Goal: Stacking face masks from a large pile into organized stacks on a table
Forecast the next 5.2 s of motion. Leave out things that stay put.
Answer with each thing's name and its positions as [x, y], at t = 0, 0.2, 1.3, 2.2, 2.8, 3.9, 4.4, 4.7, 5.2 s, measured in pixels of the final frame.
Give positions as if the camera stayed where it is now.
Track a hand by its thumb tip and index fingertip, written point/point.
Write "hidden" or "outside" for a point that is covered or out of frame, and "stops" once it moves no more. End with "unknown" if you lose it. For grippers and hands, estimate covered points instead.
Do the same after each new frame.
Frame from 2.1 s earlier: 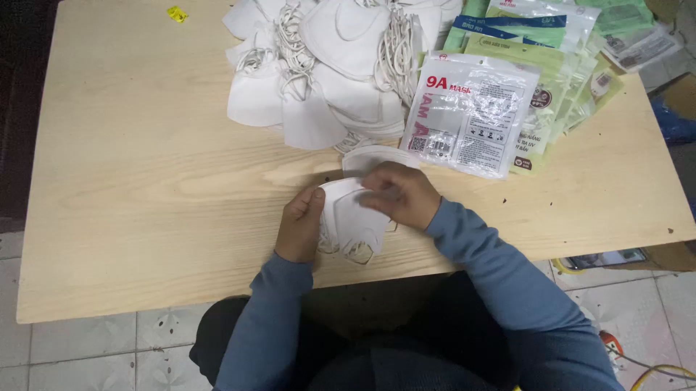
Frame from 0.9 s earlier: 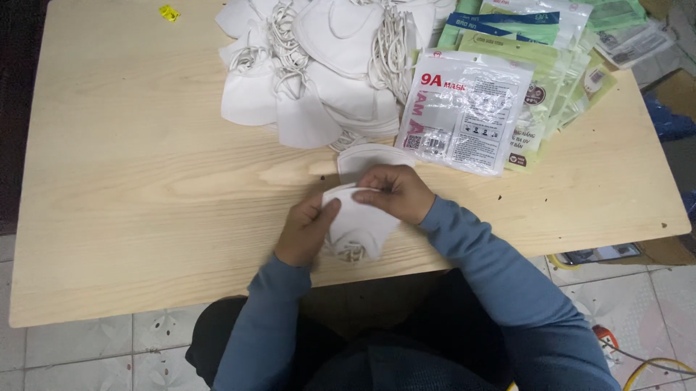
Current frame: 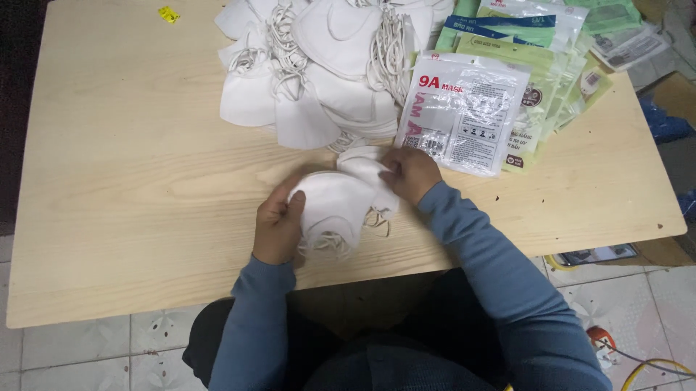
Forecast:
stack of white face masks: [329, 209] [308, 197] [300, 196] [346, 214] [318, 206] [345, 215] [312, 204] [312, 207] [340, 211]
left hand: [297, 189]/[299, 169] [289, 192]/[299, 179] [263, 184]/[271, 177] [314, 189]/[328, 203] [279, 187]/[293, 182] [312, 195]/[322, 194] [277, 187]/[284, 173] [276, 193]/[291, 182] [304, 193]/[312, 189]
right hand: [383, 175]/[383, 159] [397, 149]/[403, 138] [379, 181]/[384, 155] [364, 191]/[367, 185] [379, 178]/[380, 151] [364, 185]/[364, 179] [377, 178]/[382, 141] [378, 166]/[377, 149] [364, 190]/[360, 184]

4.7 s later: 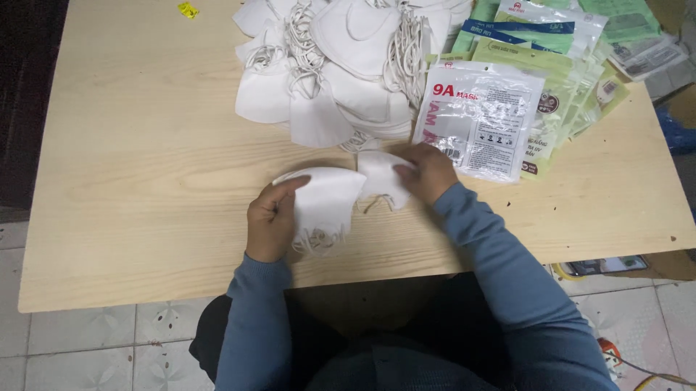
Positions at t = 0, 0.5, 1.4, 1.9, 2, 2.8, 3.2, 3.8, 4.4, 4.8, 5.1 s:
stack of white face masks: [324, 204] [351, 209] [222, 184] [343, 213] [344, 212] [342, 227] [334, 230] [342, 219] [333, 196] [347, 195] [353, 200]
thick bunch of white face masks: [263, 93] [263, 93] [263, 93] [263, 93] [263, 93] [263, 93] [263, 93] [335, 100] [453, 179] [465, 164] [465, 164]
single white face mask: [319, 121] [319, 121] [312, 132] [354, 212] [355, 212] hidden hidden hidden hidden hidden hidden
left hand: [289, 188]/[305, 179] [317, 189]/[324, 186] [199, 188]/[198, 178] [305, 188]/[322, 190] [308, 188]/[323, 192] [324, 193]/[327, 189] [322, 199]/[322, 193] [320, 199]/[320, 196] [303, 175]/[305, 171] [315, 175]/[316, 167] [323, 181]/[332, 172]
right hand: [390, 167]/[389, 150] [376, 189]/[372, 184] [343, 142]/[337, 134] [378, 194]/[371, 186] [375, 193]/[371, 189] [297, 147]/[285, 131] [296, 119]/[266, 88] [369, 119]/[363, 69] [447, 161]/[441, 130] [431, 169]/[431, 143] [429, 159]/[426, 153]

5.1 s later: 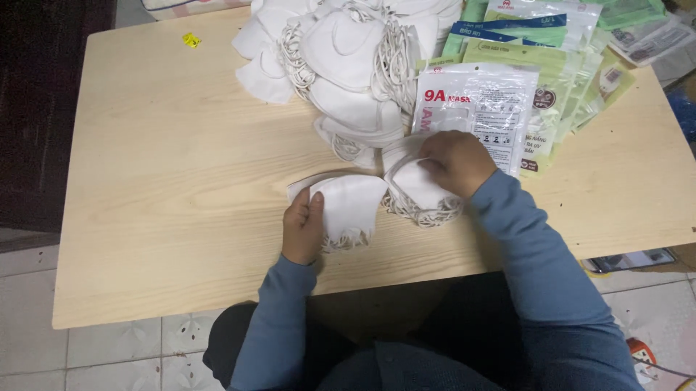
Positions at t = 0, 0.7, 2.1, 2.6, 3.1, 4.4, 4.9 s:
stack of white face masks: [346, 207] [313, 185] stops
left hand: [316, 191]/[325, 182] [330, 197]/[343, 197] [321, 196]/[338, 194] [323, 195]/[339, 193] [322, 196]/[340, 198] [336, 200]/[343, 194] [336, 202]/[343, 196]
right hand: [421, 162]/[418, 156] [366, 196]/[369, 186] [370, 191]/[371, 182] [366, 189]/[369, 180] [364, 194]/[363, 185] [432, 152]/[427, 156] [431, 139]/[428, 138]

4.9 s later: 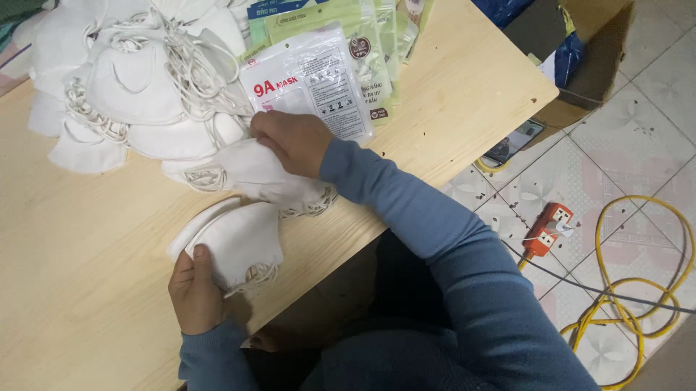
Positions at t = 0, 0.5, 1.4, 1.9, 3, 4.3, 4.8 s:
left hand: [199, 247]/[208, 235] [197, 247]/[214, 256] [201, 252]/[209, 233] [213, 249]/[211, 236] [203, 245]/[208, 244] [194, 255]/[203, 237] [176, 261]/[186, 245]
right hand: [260, 139]/[260, 138] [241, 212]/[238, 208] [282, 161]/[273, 148] [253, 190]/[249, 180] [287, 168]/[277, 148] [240, 231]/[240, 213] [263, 171]/[255, 154]

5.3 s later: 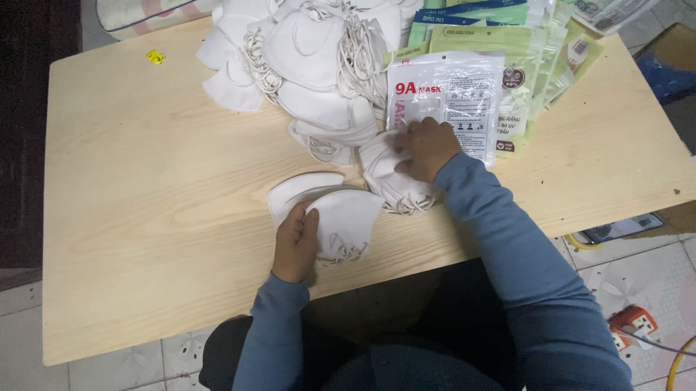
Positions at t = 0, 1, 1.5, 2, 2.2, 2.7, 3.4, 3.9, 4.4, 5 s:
left hand: [311, 206]/[322, 201] [308, 207]/[321, 199] [310, 203]/[317, 193] [308, 204]/[316, 194] [310, 205]/[317, 195] [309, 203]/[317, 191] [311, 204]/[317, 192] [309, 204]/[314, 192] [310, 201]/[316, 189] [311, 211]/[303, 185]
right hand: [398, 167]/[400, 152] [343, 211]/[348, 196] [397, 162]/[393, 137] [402, 156]/[399, 139] [401, 144]/[398, 139] [360, 183]/[359, 176] [400, 166]/[389, 142] [400, 144]/[400, 136] [356, 191]/[356, 181] [400, 167]/[390, 144]

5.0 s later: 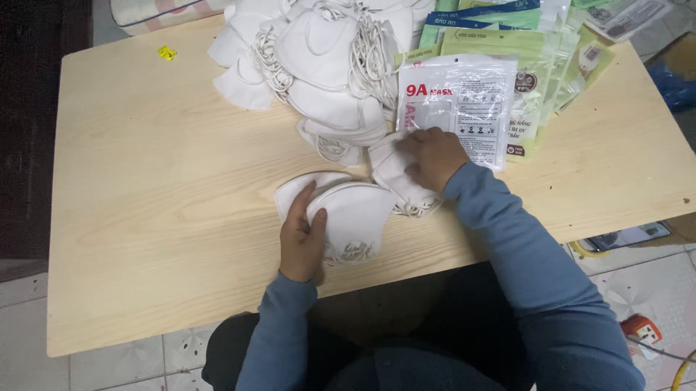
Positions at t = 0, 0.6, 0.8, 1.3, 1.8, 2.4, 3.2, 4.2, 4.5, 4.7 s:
stack of white face masks: [353, 219] [355, 220] [345, 219] [341, 220] [351, 220] [354, 222] [350, 219] [335, 212] [333, 211] [342, 215]
left hand: [320, 212]/[313, 186] [322, 211]/[336, 203] [313, 207]/[327, 199] [322, 206]/[327, 199] [320, 208]/[322, 203] [321, 207]/[326, 205] [316, 206]/[322, 197] [287, 201]/[293, 187] [290, 200]/[298, 184] [299, 205]/[306, 190]
right hand: [408, 171]/[399, 147] [412, 161]/[406, 147] [412, 151]/[407, 144] [393, 165]/[394, 152] [384, 167]/[385, 157] [412, 168]/[411, 152] [414, 147]/[422, 138] [409, 169]/[416, 153] [414, 186]/[413, 166] [421, 175]/[415, 160]

